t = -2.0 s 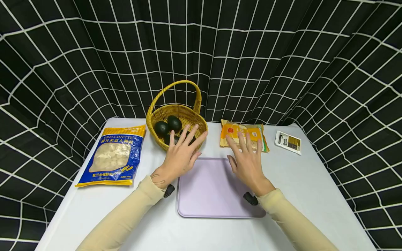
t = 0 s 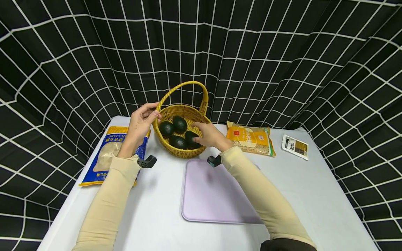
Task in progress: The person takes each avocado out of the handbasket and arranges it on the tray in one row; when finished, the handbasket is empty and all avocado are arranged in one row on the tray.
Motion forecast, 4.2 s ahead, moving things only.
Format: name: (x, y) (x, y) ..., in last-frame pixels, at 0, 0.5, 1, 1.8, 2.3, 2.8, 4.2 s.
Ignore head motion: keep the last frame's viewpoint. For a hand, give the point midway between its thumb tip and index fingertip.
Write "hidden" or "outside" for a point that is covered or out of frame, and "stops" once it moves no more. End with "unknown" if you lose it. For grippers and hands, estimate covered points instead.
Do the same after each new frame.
dark green avocado: (192, 140) (192, 140) (190, 138) (189, 138) (191, 132) (194, 136) (196, 174)
right hand: (196, 132) (192, 135) (190, 139) (190, 138) (192, 131) (195, 134) (195, 172)

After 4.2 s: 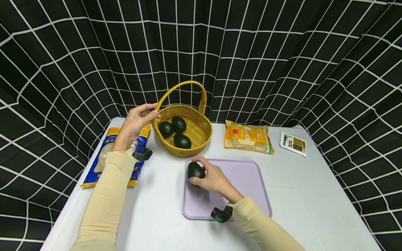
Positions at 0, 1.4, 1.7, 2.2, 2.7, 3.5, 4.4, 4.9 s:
dark green avocado: (195, 172) (191, 186) stops
right hand: (195, 170) (189, 181) (188, 180) (190, 158) (183, 136) (179, 139) (179, 137) (184, 133)

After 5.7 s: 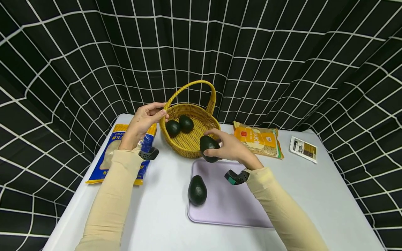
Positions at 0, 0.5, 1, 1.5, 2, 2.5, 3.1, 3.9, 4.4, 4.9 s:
dark green avocado: (210, 149) (218, 165) (219, 183) (216, 191) stops
right hand: (208, 144) (217, 160) (218, 177) (216, 185) (216, 185) (216, 184) (210, 160) (195, 122) (192, 119) (186, 118)

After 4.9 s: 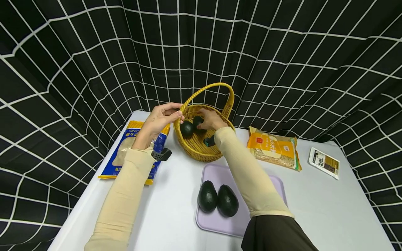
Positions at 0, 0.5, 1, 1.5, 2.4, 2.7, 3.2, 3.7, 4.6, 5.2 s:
dark green avocado: (199, 125) (198, 124) (199, 124) (201, 123) (220, 138) (231, 150) (247, 175) (250, 196) (250, 204) (250, 204)
right hand: (201, 120) (198, 121) (200, 122) (201, 120) (219, 135) (230, 146) (247, 170) (251, 190) (251, 199) (250, 200)

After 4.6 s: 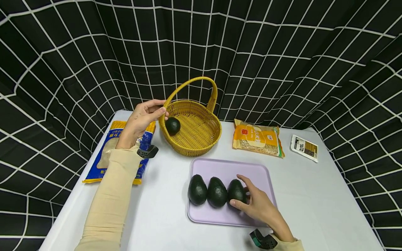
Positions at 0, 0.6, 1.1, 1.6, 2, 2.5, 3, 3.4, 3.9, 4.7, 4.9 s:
right hand: (238, 188) (237, 189) (238, 189) (240, 189) (239, 190) (243, 188) (236, 163) (217, 142) (195, 126) (176, 119) (173, 119)

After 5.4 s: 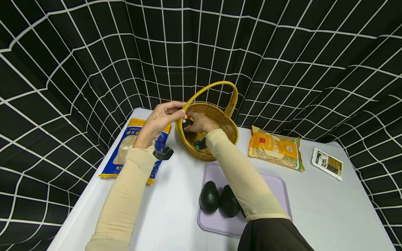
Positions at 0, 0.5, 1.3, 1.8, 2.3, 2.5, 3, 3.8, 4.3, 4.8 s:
dark green avocado: (188, 127) (188, 127) (192, 127) (197, 125) (212, 127) (221, 132) (249, 155) (274, 193) (275, 208) (275, 209)
right hand: (188, 123) (188, 124) (193, 125) (198, 123) (212, 123) (221, 130) (250, 152) (277, 189) (276, 204) (275, 205)

